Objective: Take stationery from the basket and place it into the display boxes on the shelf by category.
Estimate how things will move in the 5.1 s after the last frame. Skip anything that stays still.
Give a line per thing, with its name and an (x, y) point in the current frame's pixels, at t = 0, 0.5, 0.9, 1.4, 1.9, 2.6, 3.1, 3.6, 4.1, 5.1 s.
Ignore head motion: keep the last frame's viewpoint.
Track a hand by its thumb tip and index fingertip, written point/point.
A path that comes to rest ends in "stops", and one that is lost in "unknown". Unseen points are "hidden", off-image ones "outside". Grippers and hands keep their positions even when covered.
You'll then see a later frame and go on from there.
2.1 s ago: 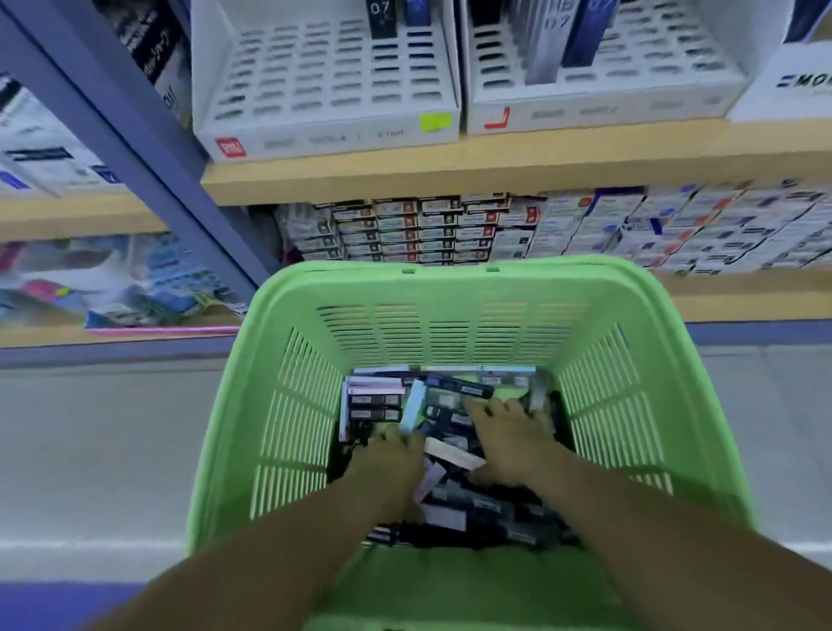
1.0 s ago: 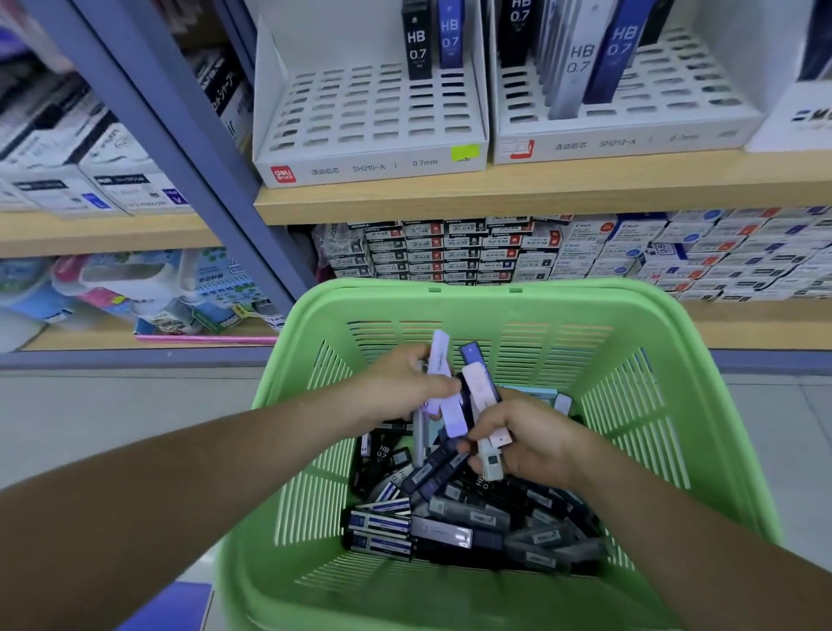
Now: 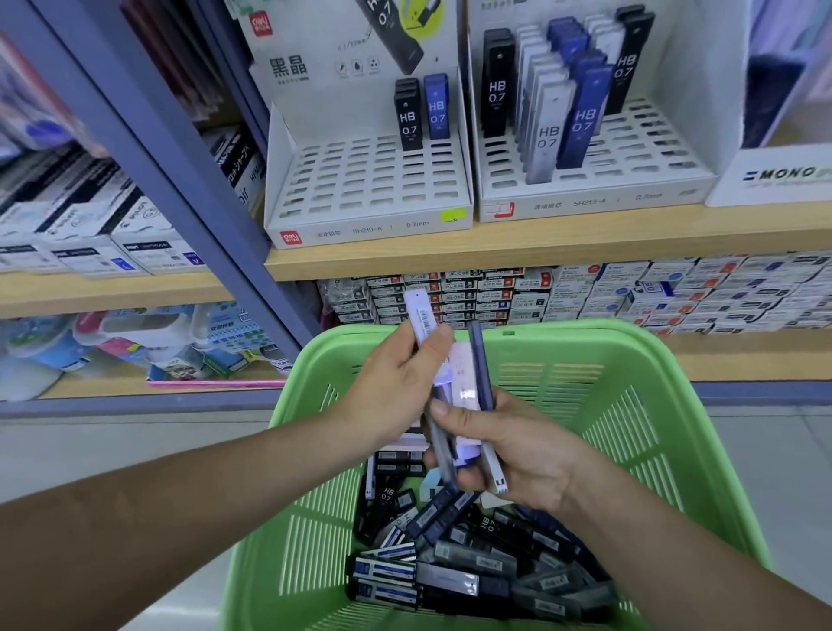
lavender lead refill case: (424, 328) (450, 258) (468, 217) (651, 83) outside outside (801, 7) stops
pink lead refill case: (464, 388) (522, 331) (594, 211) (784, 88) outside outside outside outside outside outside
grey HB 0.7 lead case: (441, 449) (480, 357) (543, 254) (703, 147) outside outside outside outside outside outside
lavender lead refill case: (465, 442) (513, 390) (591, 285) (771, 185) outside outside outside outside outside outside
grey HB 0.7 lead case: hidden (499, 318) (566, 201) (737, 71) outside outside outside outside outside outside
blue HB 0.7 lead case: (481, 368) (545, 301) (627, 169) outside outside outside outside outside outside outside
pale grey MONO lead refill case: (494, 468) (538, 412) (625, 311) (819, 210) outside outside outside outside outside outside
left hand: (449, 322)/(451, 345) (441, 242)/(474, 250) (473, 222)/(470, 194) (690, 31)/(665, 24) outside outside outside outside outside outside
right hand: (423, 417)/(420, 406) (474, 357)/(457, 344) (536, 251)/(519, 230) (695, 140)/(655, 131) outside outside outside outside outside outside

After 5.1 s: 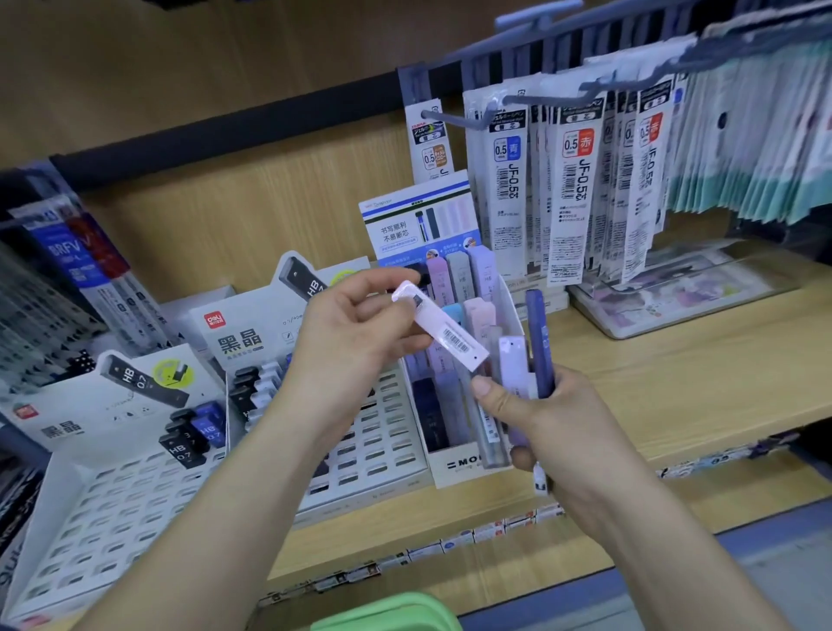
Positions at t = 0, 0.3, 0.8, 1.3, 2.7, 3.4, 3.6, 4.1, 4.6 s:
pink lead refill case: (441, 325) (449, 306) (483, 321) (486, 340) stops
grey HB 0.7 lead case: (486, 419) (555, 364) (552, 366) (546, 366) (362, 382) (316, 412) (318, 414) (327, 414) (327, 411)
lavender lead refill case: (515, 380) (595, 364) (590, 364) (584, 365) (439, 431) (412, 454) (415, 453) (403, 457) (381, 479)
grey HB 0.7 lead case: (565, 341) (581, 341) (581, 333) (579, 331) hidden hidden hidden hidden (359, 471)
blue HB 0.7 lead case: (539, 343) (641, 330) (636, 330) (629, 331) (457, 368) (426, 396) (429, 396) (417, 398) (398, 405)
pale grey MONO lead refill case: (539, 476) (586, 439) (582, 437) (575, 437) (476, 524) (440, 528) (442, 525) (436, 546) (417, 555)
left hand: (411, 298)/(423, 281) (435, 280)/(447, 261) (507, 295)/(463, 292) (496, 310)/(494, 286) (337, 341)/(340, 322) (324, 385)/(326, 364) (329, 385)/(331, 369) (335, 382)/(325, 374) (383, 408)/(386, 411)
right hand: (468, 380)/(475, 389) (550, 348)/(556, 353) (546, 349)/(549, 354) (539, 349)/(542, 356) (397, 395)/(398, 418) (365, 438)/(371, 440) (369, 435)/(374, 440) (358, 436)/(361, 437) (330, 463)/(335, 464)

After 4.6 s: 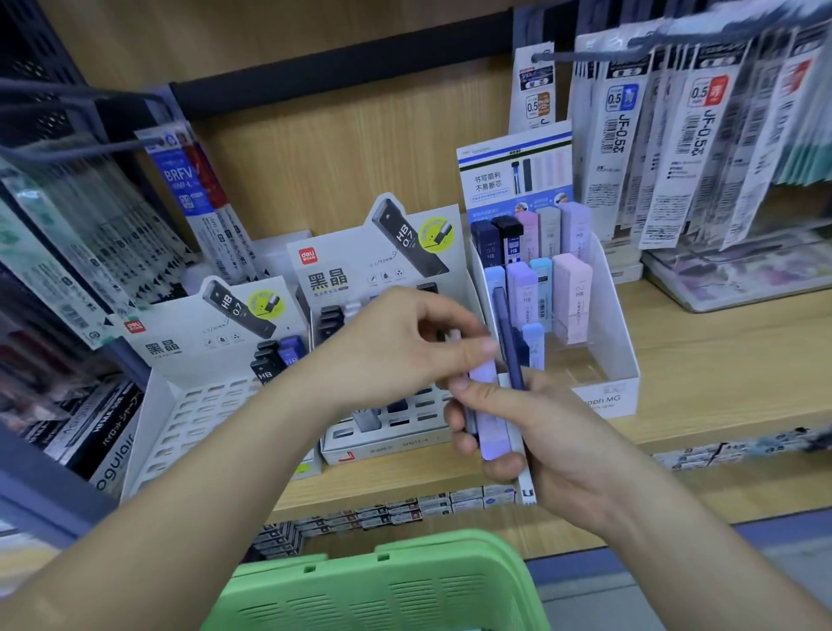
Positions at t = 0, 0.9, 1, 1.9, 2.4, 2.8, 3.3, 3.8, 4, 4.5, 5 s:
lavender lead refill case: (487, 406) (447, 314) (475, 337) (494, 318) (554, 294) (573, 301) (520, 225) (523, 266) (528, 287) (527, 297) (524, 294)
grey HB 0.7 lead case: (465, 397) (508, 354) (505, 343) (573, 317) (636, 299) (638, 305) (670, 311) (627, 335) (624, 330) (624, 328) (609, 323)
navy MONO lead refill case: hidden (517, 367) (521, 337) (581, 286) (641, 279) (643, 279) (685, 270) (636, 293) (637, 297) (627, 287) (628, 324)
blue HB 0.7 lead case: (507, 340) (552, 321) (552, 320) (617, 294) (675, 285) (674, 291) (715, 276) (666, 282) (664, 284) (672, 274) (654, 284)
pale grey MONO lead refill case: (524, 475) (526, 438) (527, 441) (604, 419) (650, 402) (655, 398) (667, 387) (641, 393) (637, 388) (643, 385) (652, 401)
left hand: (494, 340)/(493, 345) (449, 324)/(455, 314) (470, 396)/(486, 389) (466, 294)/(467, 279) (560, 251)/(519, 264) (561, 249)/(555, 260) (498, 205)/(511, 184) (511, 245)/(537, 221) (513, 271)/(534, 248) (519, 289)/(537, 266) (508, 294)/(535, 252)
right hand: (441, 387)/(439, 390) (481, 334)/(477, 355) (481, 341)/(474, 348) (531, 337)/(543, 343) (591, 305)/(588, 323) (596, 316)/(605, 331) (645, 282)/(625, 306) (599, 313)/(585, 313) (597, 308)/(587, 314) (602, 312)/(577, 308) (600, 294)/(568, 322)

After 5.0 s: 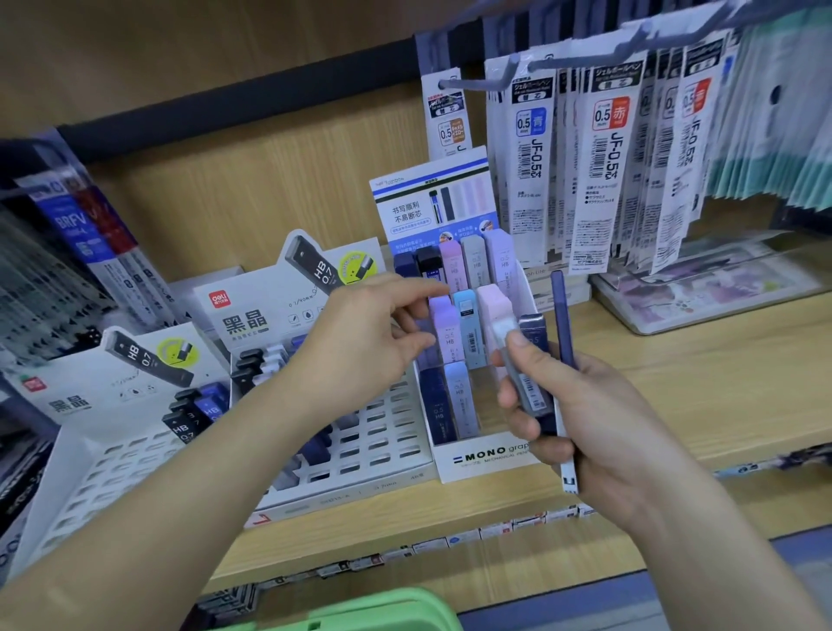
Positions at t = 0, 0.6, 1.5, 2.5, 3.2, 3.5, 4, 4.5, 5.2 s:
grey HB 0.7 lead case: (520, 367) (424, 392) (119, 436) (139, 423) hidden hidden hidden hidden (158, 414)
navy MONO lead refill case: (539, 367) (471, 390) (266, 489) (204, 491) (214, 445) (238, 363) (403, 325) (432, 404) (437, 411)
blue HB 0.7 lead case: (563, 323) (491, 341) (277, 442) (225, 471) (243, 440) (363, 396) (549, 346) (553, 348) (521, 384)
pale grey MONO lead refill case: (566, 455) (522, 492) (326, 581) (272, 603) (287, 596) (402, 526) (538, 444) (540, 442) (537, 473)
left hand: (426, 333)/(450, 288) (402, 350)/(386, 362) (122, 399)/(131, 392) (141, 401)/(152, 394) (196, 411)/(218, 397) (201, 345)/(201, 323) (380, 296)/(384, 277) (432, 380)/(443, 364) (423, 414)/(437, 387)
right hand: (504, 337)/(483, 364) (439, 366)/(430, 390) (237, 479)/(242, 471) (198, 518)/(206, 485) (218, 458)/(224, 464) (361, 369)/(344, 399) (523, 335)/(517, 331) (533, 324)/(516, 337) (496, 358)/(477, 358)

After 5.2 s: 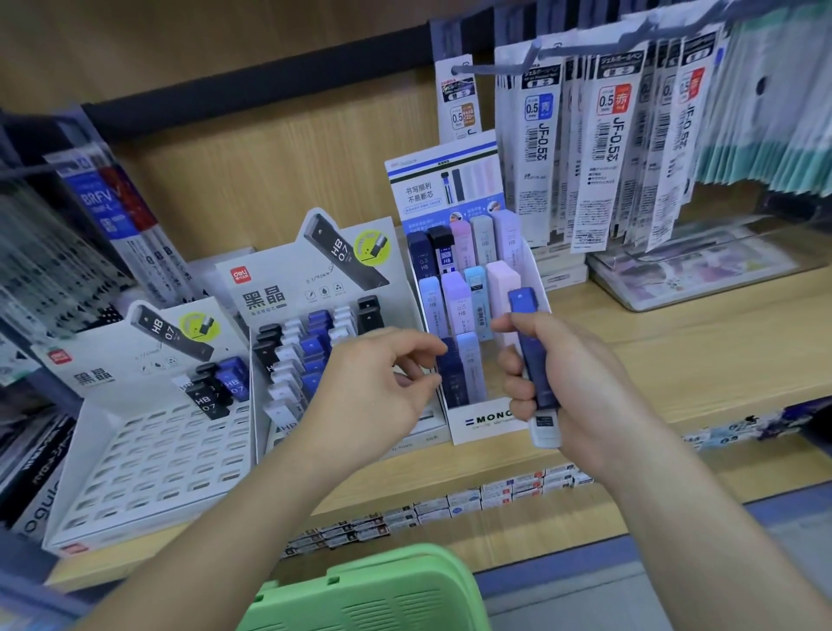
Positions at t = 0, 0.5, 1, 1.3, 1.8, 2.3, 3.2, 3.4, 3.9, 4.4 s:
blue HB 0.7 lead case: (532, 346) (518, 338) (420, 364) (304, 371) (308, 399) (331, 414) stops
pale grey MONO lead refill case: (545, 427) (518, 428) (505, 471) (459, 419) (429, 421) (391, 403) (391, 359) (409, 291) (485, 321) (402, 262)
left hand: (439, 378)/(453, 352) (528, 397)/(505, 365) (394, 329)/(407, 335) (287, 336)/(286, 319) (315, 390)/(315, 374) (349, 407)/(348, 367) (356, 349)/(367, 315) (383, 278)/(390, 246) (470, 306)/(490, 284) (388, 240)/(400, 217)
right hand: (506, 326)/(489, 326) (500, 296)/(463, 307) (401, 382)/(391, 395) (440, 391)/(410, 362) (410, 401)/(376, 354) (388, 369)/(370, 346) (425, 348)/(423, 354) (544, 315)/(541, 307) (531, 329)/(530, 308) (530, 330)/(518, 295)

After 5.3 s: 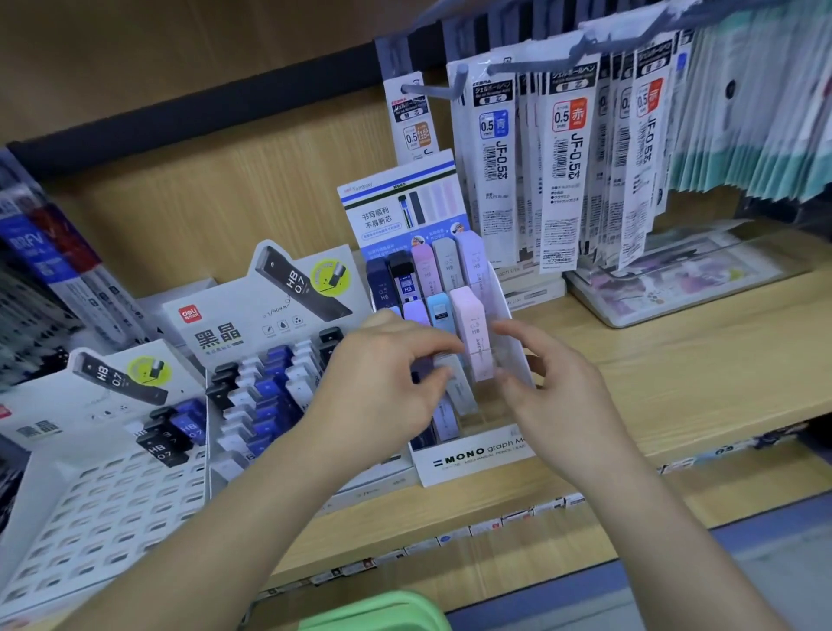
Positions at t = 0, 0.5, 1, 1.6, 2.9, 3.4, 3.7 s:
pale grey MONO lead refill case: (455, 383) (435, 234) (446, 258) (451, 266) hidden hidden hidden
left hand: (450, 366)/(465, 345) (419, 212)/(422, 184) (438, 238)/(443, 218) (445, 232)/(449, 234) unknown
right hand: (496, 369)/(480, 320) (497, 365)/(481, 320) (502, 346)/(489, 289) (496, 335)/(494, 276) outside outside outside

